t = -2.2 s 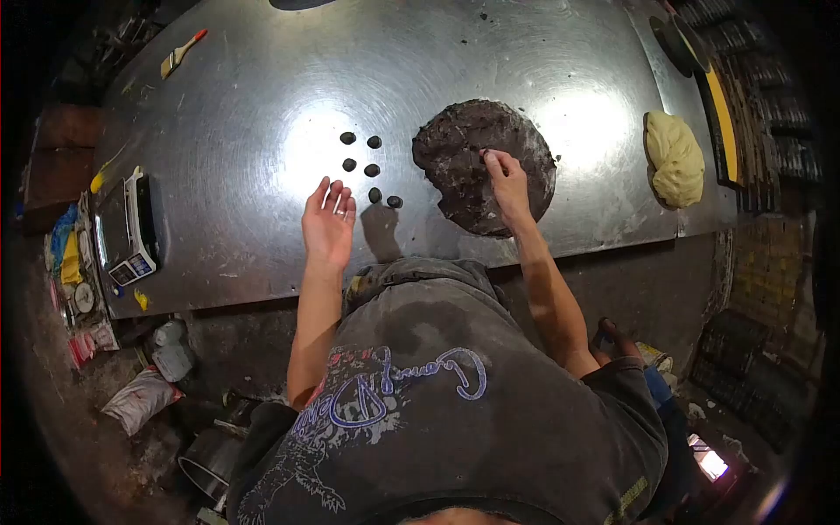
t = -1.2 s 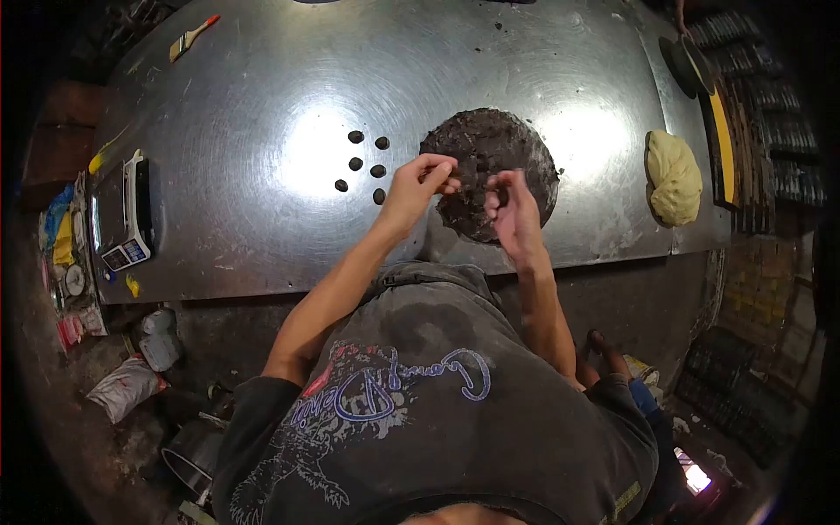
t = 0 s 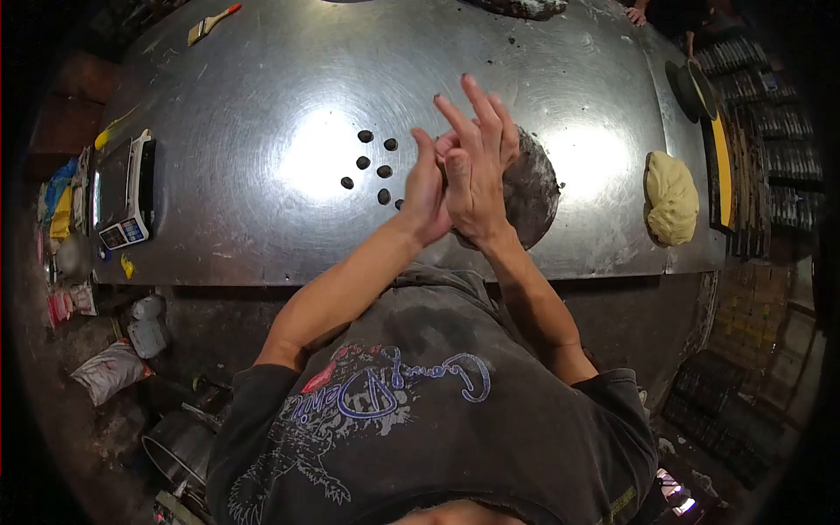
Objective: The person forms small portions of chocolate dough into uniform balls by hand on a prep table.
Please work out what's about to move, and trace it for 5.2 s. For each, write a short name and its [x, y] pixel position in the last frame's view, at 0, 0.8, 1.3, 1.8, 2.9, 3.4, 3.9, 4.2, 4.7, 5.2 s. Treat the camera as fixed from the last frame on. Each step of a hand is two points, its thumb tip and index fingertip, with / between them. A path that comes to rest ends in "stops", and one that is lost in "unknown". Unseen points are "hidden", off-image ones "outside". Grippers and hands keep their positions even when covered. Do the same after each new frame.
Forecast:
left hand: [417, 128]/[478, 123] [286, 196]/[301, 184] [313, 169]/[323, 159] [283, 213]/[290, 203] [295, 188]/[302, 180] [297, 193]/[304, 184] [288, 201]/[296, 193] [305, 183]/[311, 175] [316, 188]/[323, 180] [319, 189]/[325, 181]
right hand: [446, 151]/[447, 102] [417, 159]/[419, 140] [443, 229]/[440, 212] [474, 212]/[481, 204] [444, 187]/[445, 183] [432, 188]/[437, 180] [481, 182]/[479, 195] [532, 165]/[525, 166] [516, 167]/[516, 163] [501, 175]/[504, 172]

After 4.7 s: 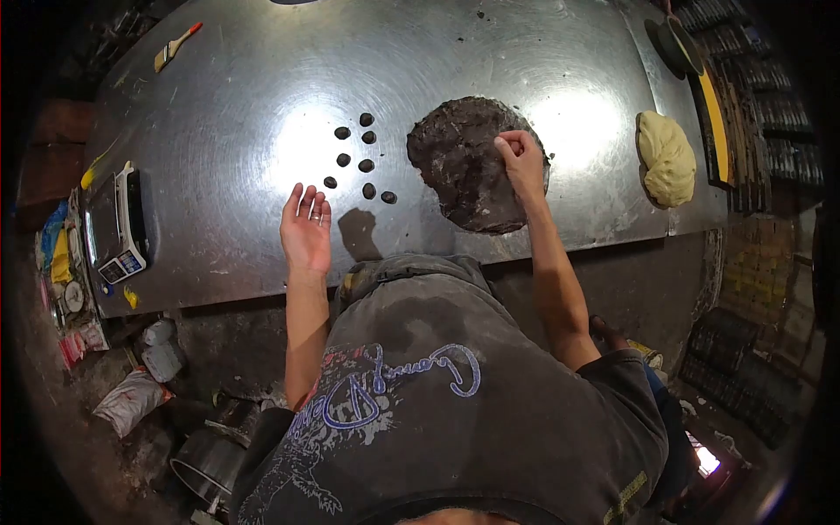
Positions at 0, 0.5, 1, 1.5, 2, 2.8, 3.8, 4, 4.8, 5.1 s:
small chocolate dough ball: [508, 150] [508, 150] [507, 150] hidden hidden [427, 154] [433, 178] [429, 178] [425, 174] [403, 182]
left hand: [295, 195]/[301, 185] [299, 195]/[304, 185] [298, 193]/[304, 183] [318, 118]/[347, 103] [298, 108]/[356, 45] [385, 118]/[434, 109] [416, 169]/[422, 156] [415, 170]/[421, 157] [404, 171]/[415, 166] [423, 188]/[430, 196]
right hand: [498, 144]/[499, 140] [484, 153]/[487, 150] [514, 139]/[504, 146] [421, 143]/[407, 130] [387, 179]/[373, 97] [443, 148]/[452, 114] [483, 150]/[485, 141] [439, 180]/[438, 158] [427, 181]/[426, 163] [439, 159]/[439, 152]

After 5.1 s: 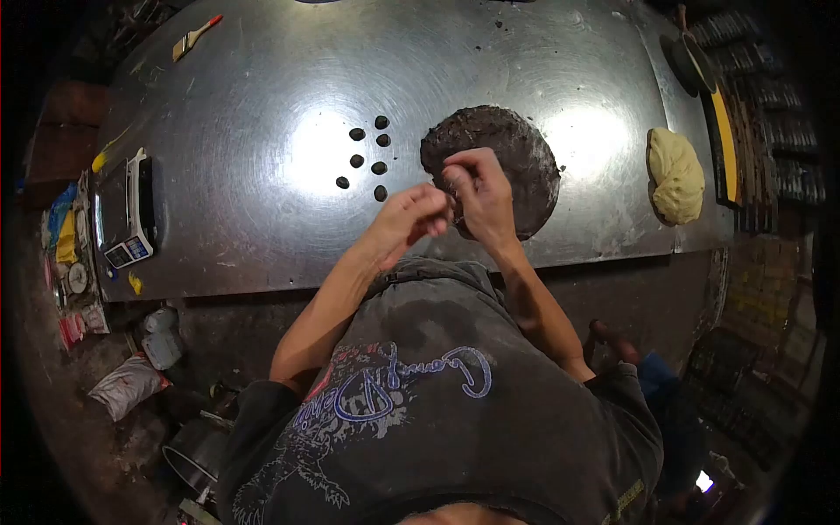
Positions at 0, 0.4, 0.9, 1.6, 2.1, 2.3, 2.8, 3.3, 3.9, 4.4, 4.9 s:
small chocolate dough ball: [415, 187] [388, 196] hidden hidden [399, 155] stops
left hand: [436, 193]/[442, 202] [389, 174]/[400, 160] [344, 129]/[383, 99] [304, 176]/[313, 169] [274, 216]/[277, 207] [289, 197]/[293, 188] [288, 202]/[292, 192] [282, 188]/[287, 178] [289, 175]/[295, 166] [298, 173]/[303, 165] [301, 167]/[307, 160]
right hand: [454, 166]/[453, 159] [495, 162]/[492, 151] [377, 177]/[375, 127] [387, 169]/[379, 157] [443, 228]/[436, 209] [498, 184]/[501, 173] [535, 129]/[531, 130] [514, 112]/[513, 107] [515, 124]/[517, 124] [504, 110]/[503, 105] [542, 107]/[533, 113]

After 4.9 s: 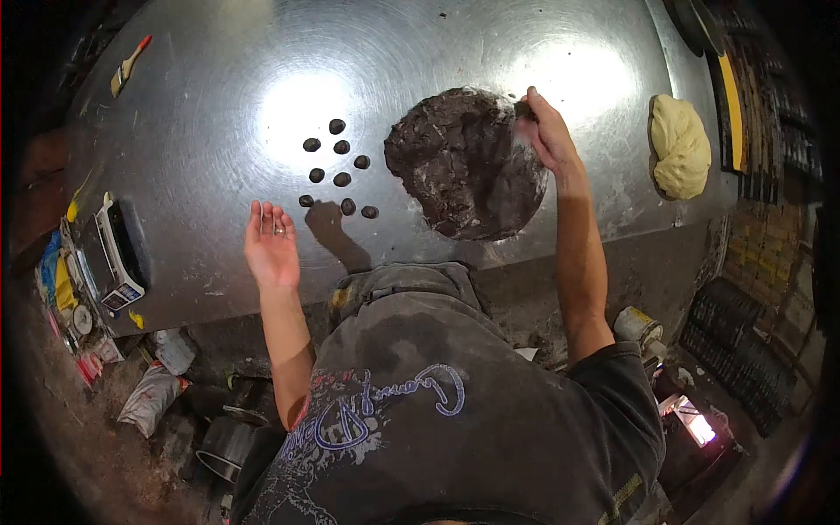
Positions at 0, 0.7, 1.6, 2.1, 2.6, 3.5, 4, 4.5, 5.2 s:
small chocolate dough ball: [524, 110] [492, 95] hidden hidden [425, 164] hidden hidden hidden [363, 127]
left hand: [253, 214]/[258, 201] [279, 201]/[286, 187] [363, 165]/[415, 108] [362, 158]/[436, 126] [340, 160]/[419, 138] [338, 236]/[394, 167] [267, 207]/[344, 142] [276, 189]/[330, 148] [294, 318]/[266, 285]
right hand: [525, 93]/[514, 99] [476, 96]/[483, 96] [418, 192]/[433, 107] [376, 225]/[378, 136] [405, 222]/[397, 195] [325, 327]/[287, 200] [315, 231]/[328, 139] [336, 236]/[317, 219] [350, 257]/[340, 244]

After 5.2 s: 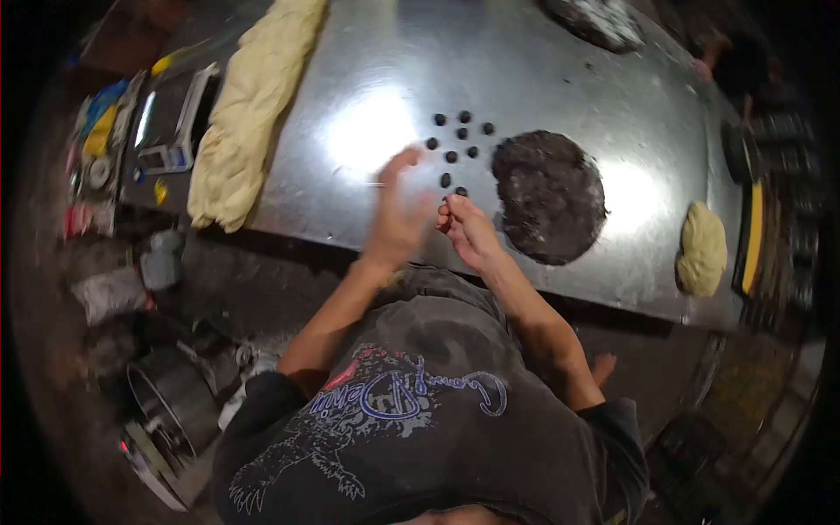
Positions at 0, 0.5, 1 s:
left hand: [426, 191]/[416, 155] [318, 183]/[353, 178] [142, 388]/[140, 373]
right hand: [454, 203]/[442, 194] [398, 187]/[372, 106] [237, 317]/[236, 312]

